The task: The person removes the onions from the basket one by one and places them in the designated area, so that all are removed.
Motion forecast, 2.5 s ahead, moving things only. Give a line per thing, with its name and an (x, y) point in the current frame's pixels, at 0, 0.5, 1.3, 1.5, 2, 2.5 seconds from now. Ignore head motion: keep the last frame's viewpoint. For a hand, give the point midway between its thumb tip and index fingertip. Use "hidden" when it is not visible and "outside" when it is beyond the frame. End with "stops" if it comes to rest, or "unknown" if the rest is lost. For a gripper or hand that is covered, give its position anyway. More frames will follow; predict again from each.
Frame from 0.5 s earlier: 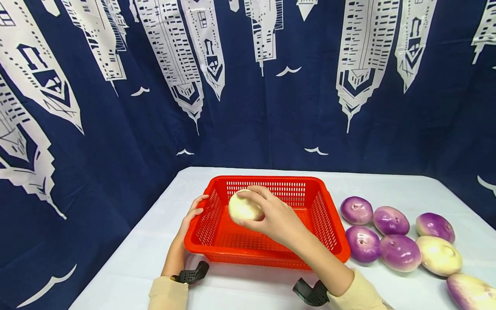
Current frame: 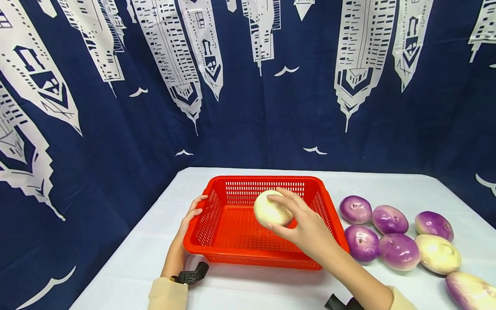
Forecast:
pale yellow onion: (273, 209) (309, 213) (374, 242) (389, 248) (417, 271) hidden
right hand: (273, 212) (311, 217) (374, 245) (388, 248) (415, 261) unknown

